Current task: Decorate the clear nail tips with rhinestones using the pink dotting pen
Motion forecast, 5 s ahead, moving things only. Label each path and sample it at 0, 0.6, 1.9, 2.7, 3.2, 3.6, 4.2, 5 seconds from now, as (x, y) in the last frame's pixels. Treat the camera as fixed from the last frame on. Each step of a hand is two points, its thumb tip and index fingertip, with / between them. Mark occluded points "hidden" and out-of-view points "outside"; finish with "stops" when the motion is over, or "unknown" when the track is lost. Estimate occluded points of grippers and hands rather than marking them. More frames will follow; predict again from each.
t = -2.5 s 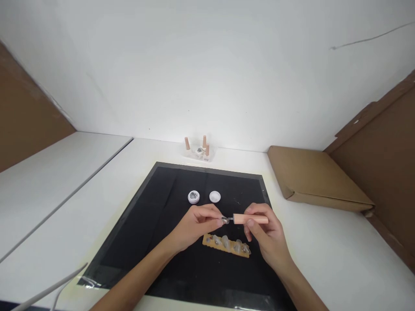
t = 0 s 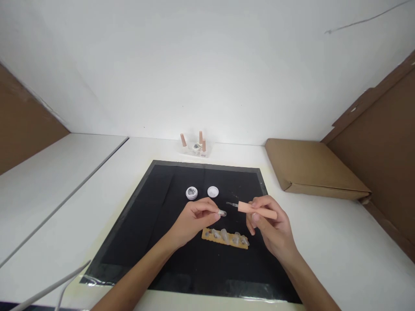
pink-handled nail brush pen: (255, 211) (246, 212) (243, 215) (245, 218) (245, 216) (245, 217) (246, 219) (248, 216)
right hand: (252, 213)/(251, 211) (244, 210)/(240, 210) (240, 215)/(237, 214) (242, 220)/(240, 222) (241, 214)/(237, 211) (241, 216)/(236, 216) (242, 218)/(235, 218) (243, 215)/(238, 215)

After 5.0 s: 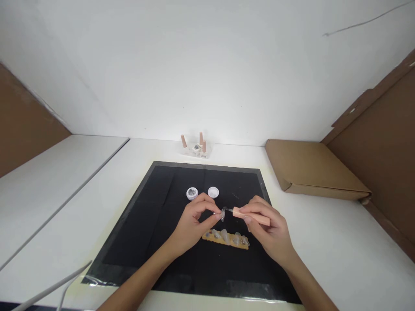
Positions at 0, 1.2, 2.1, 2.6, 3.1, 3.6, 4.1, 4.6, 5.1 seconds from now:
pink-handled nail brush pen: (249, 216) (250, 226) (252, 217) (252, 219) (248, 223) (242, 224) (251, 226) (247, 235) (257, 230)
clear nail tip on small stand: (222, 215) (225, 217) (219, 211) (221, 213) (221, 211) (221, 213) (221, 215) (224, 222) (226, 223)
left hand: (220, 214)/(222, 216) (221, 216)/(223, 218) (220, 211)/(217, 214) (225, 214)/(220, 215) (226, 216)/(218, 219) (227, 217)/(216, 219) (227, 218)/(216, 220) (228, 225)/(219, 226) (225, 222)/(221, 228)
right hand: (244, 215)/(239, 215) (245, 222)/(241, 229) (250, 217)/(243, 216) (245, 219)/(242, 219) (241, 222)/(241, 222) (238, 224)/(235, 225) (244, 225)/(241, 228) (243, 232)/(239, 235) (249, 226)/(250, 231)

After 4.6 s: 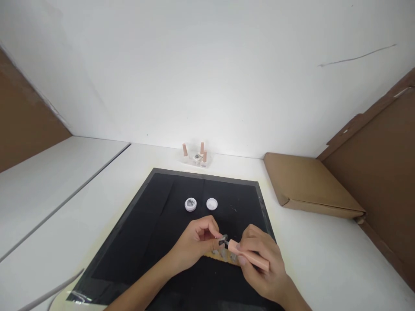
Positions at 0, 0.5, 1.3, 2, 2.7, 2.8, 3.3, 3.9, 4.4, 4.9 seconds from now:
pink-handled nail brush pen: (246, 255) (257, 249) (252, 245) (251, 244) (246, 245) (250, 238) (251, 244) (251, 241) (254, 247) (251, 247)
left hand: (227, 242)/(218, 243) (224, 239)/(220, 245) (219, 237)/(218, 249) (220, 235)/(220, 246) (221, 237)/(219, 249) (221, 237)/(219, 249) (221, 237)/(220, 248) (222, 236)/(221, 244) (223, 239)/(221, 244) (224, 241)/(221, 245)
right hand: (243, 251)/(239, 255) (249, 245)/(249, 251) (246, 242)/(246, 250) (245, 241)/(245, 249) (242, 242)/(241, 250) (244, 237)/(243, 244) (244, 240)/(245, 248) stops

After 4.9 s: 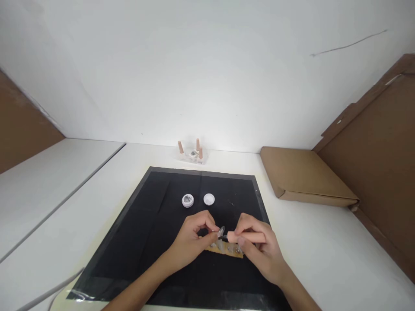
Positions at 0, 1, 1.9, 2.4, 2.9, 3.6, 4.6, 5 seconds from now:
pink-handled nail brush pen: (244, 237) (246, 236) (253, 236) (247, 241) (256, 237) (249, 244) (245, 244) (246, 238)

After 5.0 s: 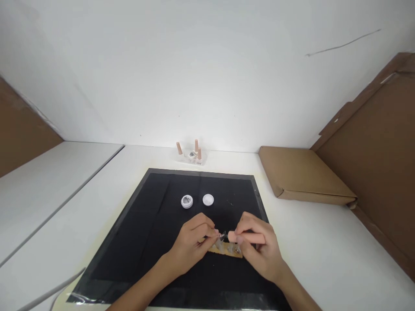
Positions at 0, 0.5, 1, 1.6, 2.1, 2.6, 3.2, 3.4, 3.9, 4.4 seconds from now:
clear nail tip on small stand: (221, 237) (222, 237) (221, 234) (218, 234) (218, 231) (219, 229) (218, 229) (219, 229) (218, 230) (218, 233)

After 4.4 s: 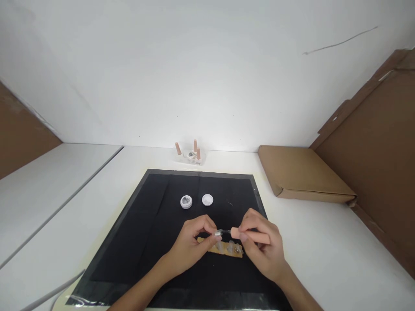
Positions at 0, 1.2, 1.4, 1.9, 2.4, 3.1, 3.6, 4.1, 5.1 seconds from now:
pink-handled nail brush pen: (248, 235) (240, 240) (246, 228) (241, 242) (247, 227) (244, 233) (243, 238) (247, 235) (245, 235)
left hand: (219, 234)/(213, 242) (213, 229)/(215, 238) (214, 229)/(215, 238) (213, 228)/(214, 237) (215, 231)/(211, 239) (219, 237)/(210, 241) stops

